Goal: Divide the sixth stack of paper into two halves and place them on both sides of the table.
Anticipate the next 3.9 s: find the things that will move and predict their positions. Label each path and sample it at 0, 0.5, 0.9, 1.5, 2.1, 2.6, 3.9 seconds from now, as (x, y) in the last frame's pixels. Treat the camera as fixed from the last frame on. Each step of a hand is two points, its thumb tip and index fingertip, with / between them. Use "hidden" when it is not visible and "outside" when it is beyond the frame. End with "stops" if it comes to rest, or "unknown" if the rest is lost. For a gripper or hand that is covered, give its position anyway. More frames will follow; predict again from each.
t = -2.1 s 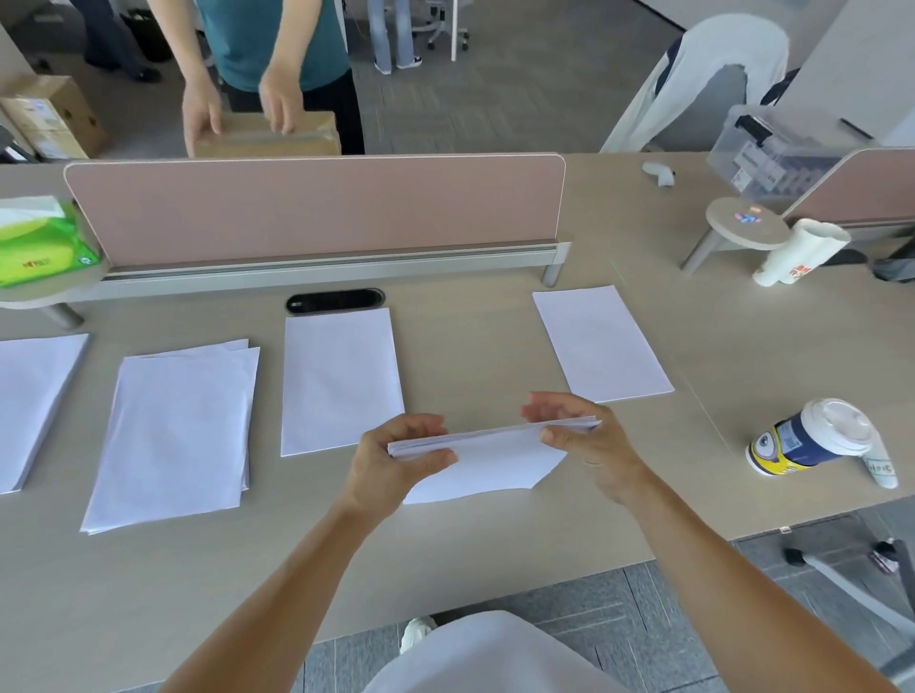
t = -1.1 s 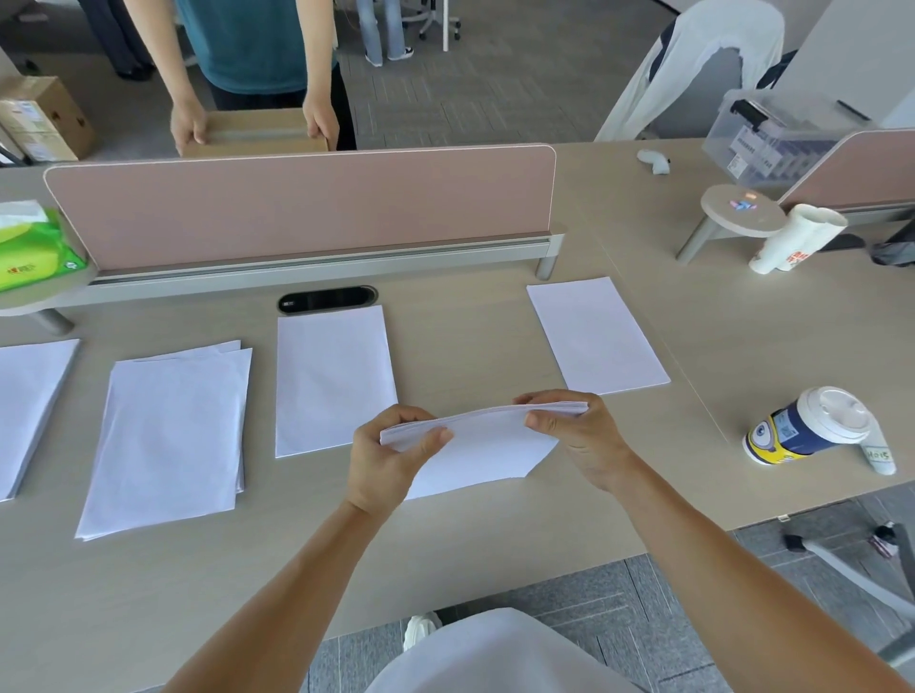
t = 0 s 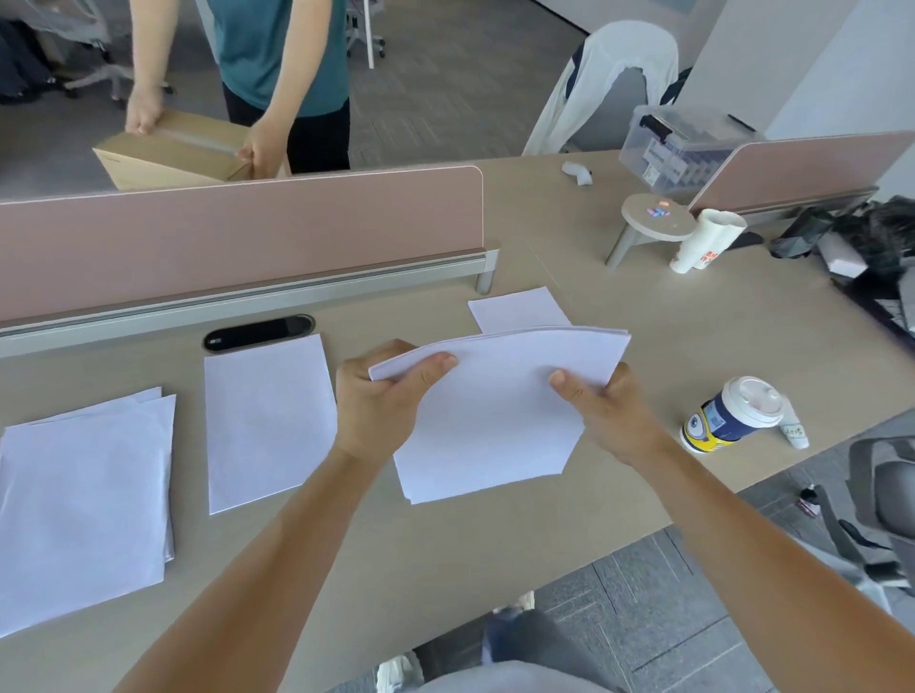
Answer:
stack of white paper: (493, 412) (721, 243) (764, 260) (729, 270) (722, 249) (698, 277) (651, 302)
left hand: (447, 354)/(432, 380) (693, 213)/(688, 229) (726, 246)/(724, 257) (685, 286)/(686, 277) (679, 261)/(676, 260) (647, 287)/(650, 306) (607, 283)/(593, 305)
right hand: (547, 370)/(542, 362) (770, 208)/(761, 207) (772, 248)/(773, 251) (724, 278)/(731, 269) (726, 246)/(730, 237) (695, 274)/(687, 281) (641, 287)/(652, 291)

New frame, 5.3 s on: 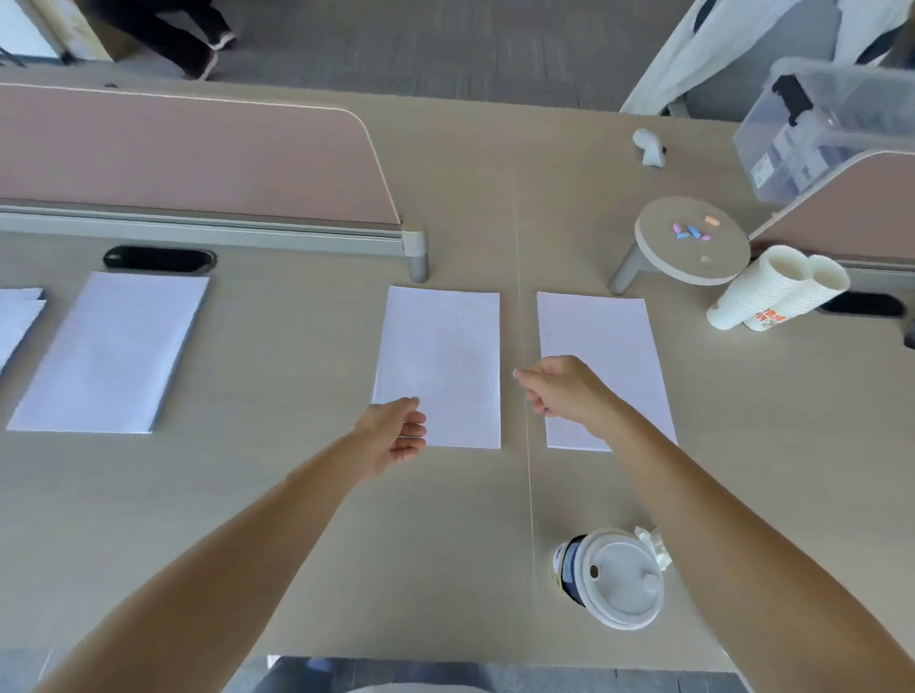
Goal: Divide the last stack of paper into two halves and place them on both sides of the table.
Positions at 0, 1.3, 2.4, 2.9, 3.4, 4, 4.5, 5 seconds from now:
stack of white paper: hidden outside outside outside (165, 357) (564, 294) (902, 366) outside
left hand: (419, 405)/(423, 425) outside outside outside (129, 321)/(104, 353) (491, 295)/(489, 291) (788, 357)/(790, 353) outside
right hand: (517, 373)/(529, 395) outside outside outside (237, 435)/(203, 441) (609, 351)/(595, 360) outside outside

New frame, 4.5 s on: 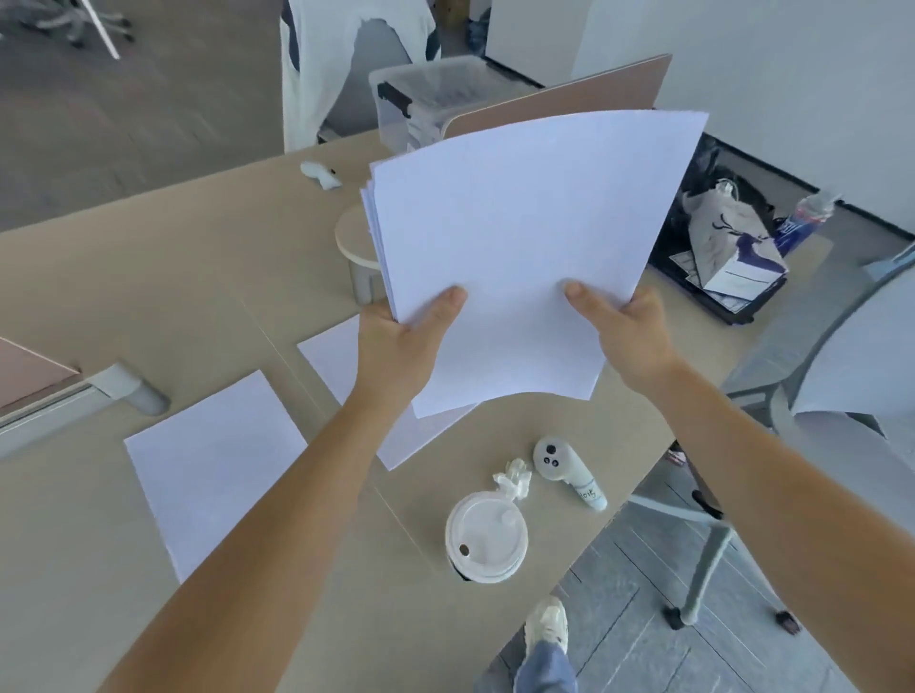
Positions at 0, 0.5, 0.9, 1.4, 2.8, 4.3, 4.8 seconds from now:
stack of white paper: (518, 260) (662, 260) (634, 264) (648, 274) (686, 280) (668, 199) (628, 233)
left hand: (460, 293)/(456, 291) (615, 296)/(607, 283) (601, 277)/(586, 272) (618, 294)/(615, 299) (666, 288)/(654, 291) (632, 185)/(627, 196) (583, 231)/(581, 253)
right hand: (564, 284)/(564, 281) (683, 267)/(695, 254) (651, 267)/(658, 258) (648, 273)/(646, 262) (683, 261)/(667, 269) (678, 149)/(660, 181) (634, 200)/(647, 207)

